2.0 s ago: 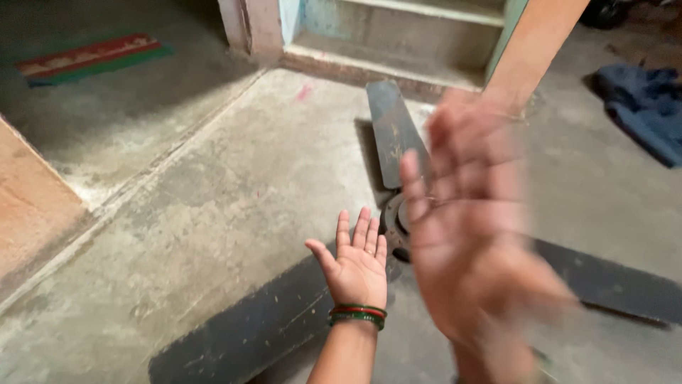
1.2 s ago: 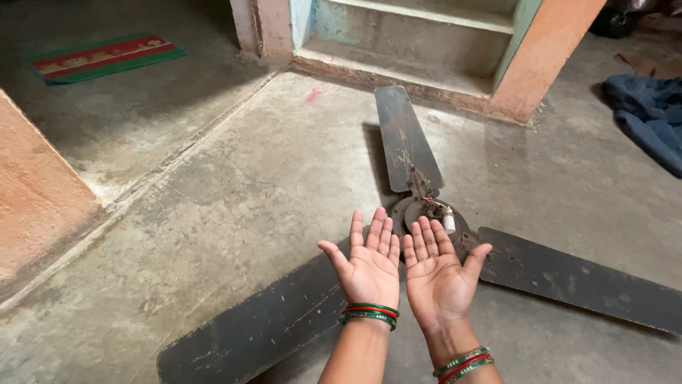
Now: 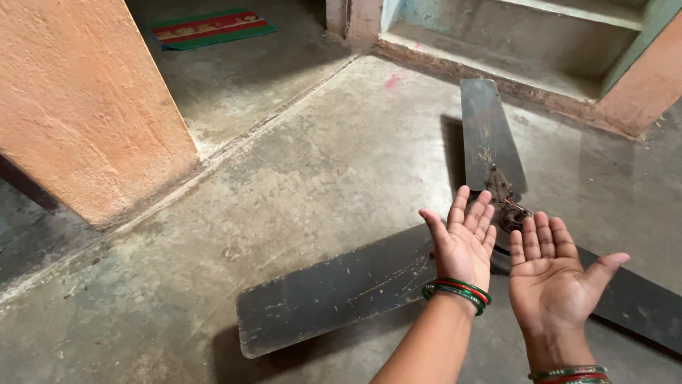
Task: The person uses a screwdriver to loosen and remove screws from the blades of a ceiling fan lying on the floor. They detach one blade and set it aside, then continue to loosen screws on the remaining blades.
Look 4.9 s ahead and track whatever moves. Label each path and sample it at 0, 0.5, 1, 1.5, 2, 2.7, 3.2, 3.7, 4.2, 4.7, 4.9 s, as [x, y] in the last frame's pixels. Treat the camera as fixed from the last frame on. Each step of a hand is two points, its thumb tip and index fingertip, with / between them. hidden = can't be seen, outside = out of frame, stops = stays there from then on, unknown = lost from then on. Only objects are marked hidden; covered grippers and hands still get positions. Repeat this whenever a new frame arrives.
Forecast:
left hand: [421, 210]/[467, 186] [506, 225]/[500, 183] [517, 233]/[521, 193] [528, 243]/[527, 194] [552, 240]/[530, 201] [579, 327]/[585, 262] outside/[613, 372] outside outside [621, 383]/[630, 361] [625, 373]/[644, 347]
right hand: [625, 255]/[548, 217] [550, 227]/[545, 210] [523, 238]/[542, 210] [550, 234]/[549, 213] [629, 239]/[563, 223] [589, 283]/[602, 262] outside/[615, 360] outside outside [631, 373]/[632, 367] [638, 356]/[638, 351]

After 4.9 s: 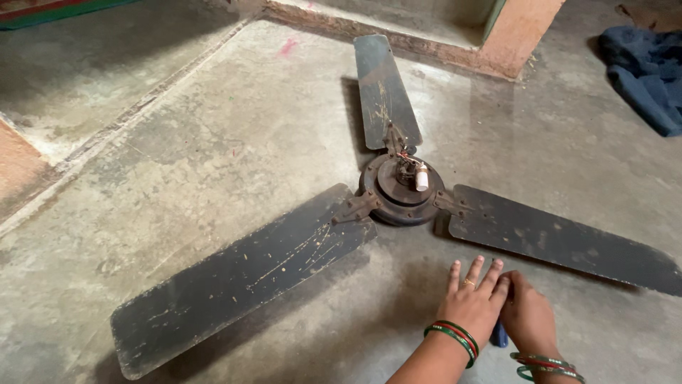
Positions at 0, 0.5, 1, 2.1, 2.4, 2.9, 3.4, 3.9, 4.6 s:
blue-handled screwdriver: [499, 325] [459, 266] [362, 255] [322, 271] [329, 263] [320, 258] [312, 247] [305, 237] [340, 227]
left hand: [492, 301]/[505, 274] [453, 279]/[457, 248] [411, 270]/[411, 257] [326, 276]/[329, 254] [324, 275]/[329, 251] [324, 270]/[329, 245] [317, 255]/[322, 234] [319, 244]/[322, 222] [344, 222]/[345, 199]
right hand: [504, 282]/[505, 277] [495, 245]/[491, 244] [435, 241]/[431, 236] [370, 279]/[372, 279] [373, 279]/[376, 279] [370, 276]/[376, 276] [369, 271]/[373, 269] [360, 257]/[365, 253] [376, 234]/[378, 234]

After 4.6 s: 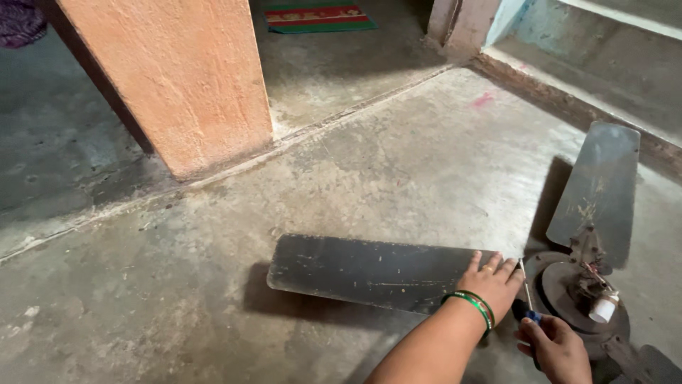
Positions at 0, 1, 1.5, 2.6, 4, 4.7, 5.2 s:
blue-handled screwdriver: [531, 304] [559, 331] [543, 335] [588, 334] [617, 361] [593, 350] [609, 320]
left hand: [507, 290]/[517, 268] [467, 305]/[479, 287] [449, 309]/[460, 287] [507, 320]/[519, 294] [552, 330]/[556, 318] [564, 335]/[553, 331] [524, 302]/[519, 289]
right hand: [528, 318]/[528, 319] [565, 354]/[578, 349] [548, 354]/[563, 351] [596, 356]/[610, 352] outside/[635, 377] [608, 372]/[610, 366] [620, 333]/[630, 325]

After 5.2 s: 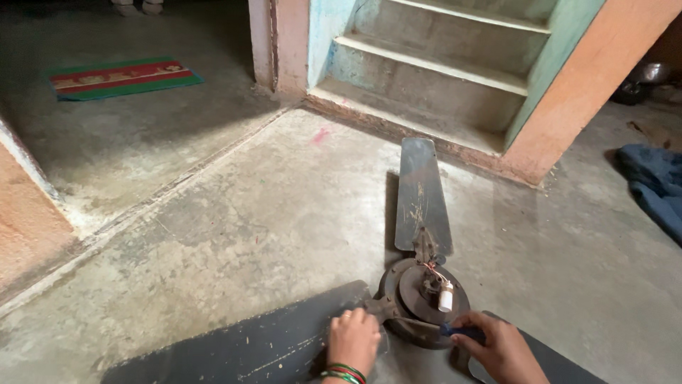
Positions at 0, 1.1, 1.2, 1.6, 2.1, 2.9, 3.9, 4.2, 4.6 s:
blue-handled screwdriver: [439, 327] [413, 313] [412, 310] [416, 309] [405, 316] [424, 320] [422, 317] [411, 314] [415, 309]
left hand: [380, 336]/[373, 324] [385, 344]/[385, 314] [384, 347]/[385, 316] [382, 339]/[384, 316] [380, 340]/[383, 317] [376, 334]/[377, 316] [378, 333]/[377, 314] [379, 331]/[379, 312] [379, 333]/[383, 310]
right hand: [449, 337]/[454, 325] [416, 313]/[426, 313] [416, 310]/[423, 311] [425, 308]/[428, 306] [415, 317]/[418, 317] [433, 322]/[433, 317] [428, 320]/[430, 316] [418, 311]/[428, 316] [423, 305]/[423, 313]

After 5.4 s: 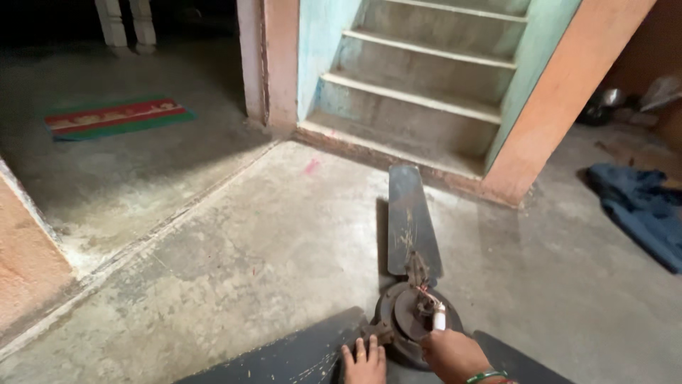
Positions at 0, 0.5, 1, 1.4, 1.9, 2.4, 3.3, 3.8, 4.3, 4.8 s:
right hand: [429, 352]/[430, 355] [421, 349]/[418, 348] [420, 342]/[421, 345] [419, 336]/[420, 340] [421, 333]/[424, 340] [417, 341]/[420, 345] [418, 341]/[424, 347] [422, 341]/[429, 349] [417, 332]/[426, 340] [418, 339]/[423, 343]

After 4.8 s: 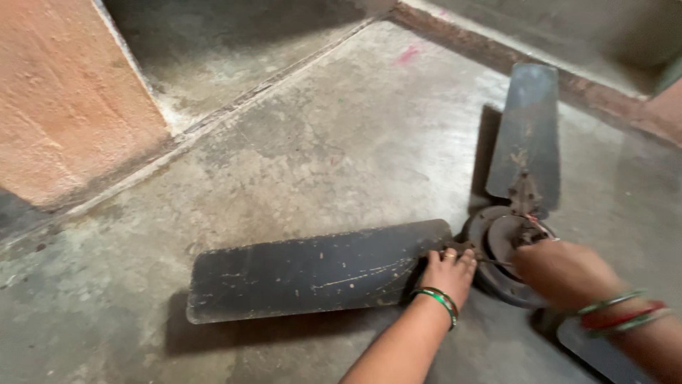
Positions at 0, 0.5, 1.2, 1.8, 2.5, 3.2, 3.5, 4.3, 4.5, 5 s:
right hand: [526, 268]/[530, 274] [522, 256]/[529, 259] [532, 263]/[533, 264] [524, 248]/[528, 249] [529, 261]/[536, 265] [527, 253]/[523, 251] [519, 261]/[523, 251] [531, 249]/[527, 247] [519, 260]/[525, 258] [523, 253]/[531, 253]

